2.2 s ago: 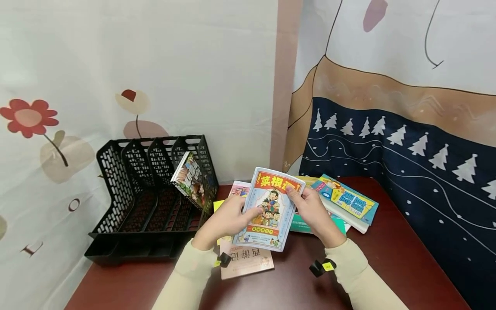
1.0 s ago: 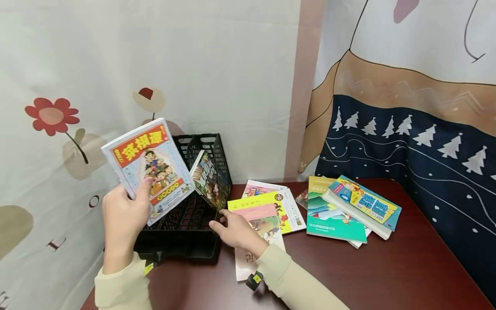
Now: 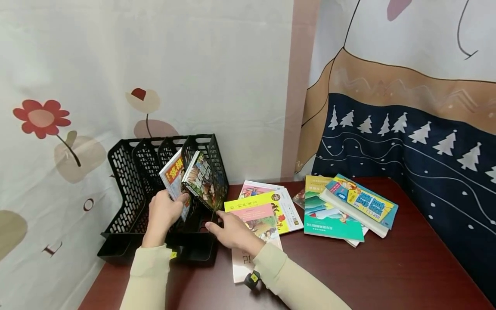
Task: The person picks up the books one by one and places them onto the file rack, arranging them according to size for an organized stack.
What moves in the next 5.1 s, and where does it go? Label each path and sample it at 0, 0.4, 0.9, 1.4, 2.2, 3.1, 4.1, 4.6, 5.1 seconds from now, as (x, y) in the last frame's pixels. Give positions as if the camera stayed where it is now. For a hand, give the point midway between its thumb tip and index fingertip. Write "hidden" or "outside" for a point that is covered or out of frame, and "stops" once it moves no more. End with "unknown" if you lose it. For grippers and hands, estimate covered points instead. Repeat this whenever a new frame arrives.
pink Journey to the West book: (258, 238) (258, 238) (258, 238) (258, 238) (258, 238) (260, 233) (275, 178) (271, 182) (272, 187)
left hand: (176, 196) (184, 198) (188, 196) (187, 192) (222, 186) (237, 205) (253, 175) (262, 193) (260, 198)
right hand: (204, 217) (204, 216) (205, 216) (205, 218) (268, 206) (259, 228) (284, 177) (280, 180) (278, 186)

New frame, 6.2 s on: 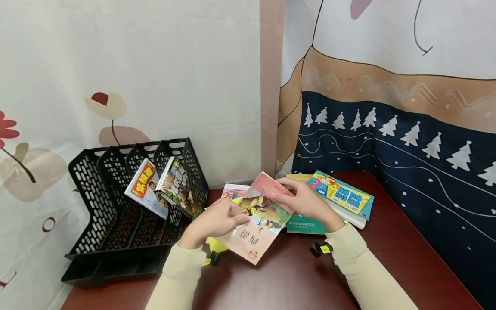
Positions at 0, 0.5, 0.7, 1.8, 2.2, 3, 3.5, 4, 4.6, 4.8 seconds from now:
pink Journey to the West book: (258, 216) (258, 213) (259, 205) (259, 182) (254, 192) (253, 202) (263, 174) (253, 183) (247, 188) (247, 190)
left hand: (234, 224) (239, 216) (239, 201) (233, 183) (227, 186) (229, 185) (236, 176) (238, 181) (236, 190) (236, 188)
right hand: (265, 190) (264, 195) (268, 186) (276, 171) (277, 171) (265, 203) (275, 185) (259, 187) (253, 195) (253, 197)

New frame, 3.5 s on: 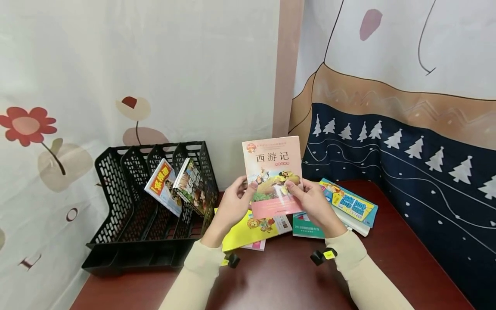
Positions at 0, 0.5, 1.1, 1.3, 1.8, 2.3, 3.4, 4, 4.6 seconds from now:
pink Journey to the West book: (274, 177) (263, 185) (258, 190) (257, 191) (254, 201) (200, 189) (133, 181) (156, 178) (159, 175)
left hand: (248, 178) (249, 182) (248, 190) (247, 189) (238, 186) (184, 174) (113, 185) (144, 179) (146, 178)
right hand: (284, 188) (269, 190) (263, 197) (263, 198) (260, 204) (249, 219) (196, 224) stops

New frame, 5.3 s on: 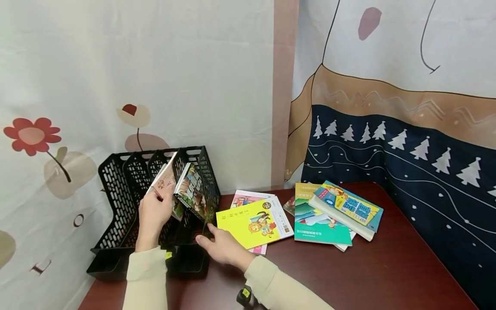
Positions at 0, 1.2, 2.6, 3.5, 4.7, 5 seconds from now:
blue book with yellow title panel: (348, 208) (348, 208) (346, 208) (345, 206) (281, 207) (273, 207)
left hand: (162, 191) (159, 202) (248, 205) (256, 210) (251, 198) (244, 196)
right hand: (195, 230) (196, 234) (372, 205) (368, 204) (298, 187) (288, 189)

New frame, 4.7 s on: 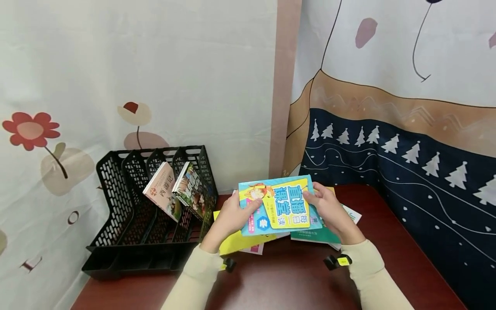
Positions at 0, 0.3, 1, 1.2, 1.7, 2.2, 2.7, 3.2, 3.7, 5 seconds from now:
blue book with yellow title panel: (280, 206) (271, 206) (276, 228) (274, 235) (270, 217) (265, 192) (271, 190) (260, 210) (254, 214) (140, 216)
left hand: (250, 197) (243, 196) (252, 214) (259, 227) (256, 213) (251, 192) (257, 196) (239, 188) (240, 195) (121, 202)
right hand: (296, 187) (286, 189) (282, 196) (279, 200) (284, 192) (264, 203) (272, 196) (266, 212) (261, 219) (198, 226)

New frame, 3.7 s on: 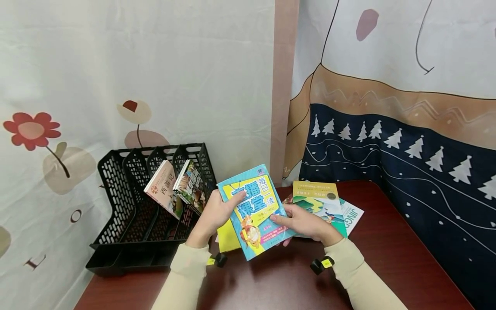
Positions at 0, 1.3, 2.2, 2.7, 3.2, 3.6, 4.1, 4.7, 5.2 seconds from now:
blue book with yellow title panel: (255, 211) (141, 214) (145, 173) (142, 171) (160, 179) (167, 182) stops
left hand: (241, 192) (122, 201) (128, 173) (125, 171) (147, 178) (159, 186) (161, 193) (159, 195) (162, 200)
right hand: (261, 217) (199, 224) (197, 224) stops

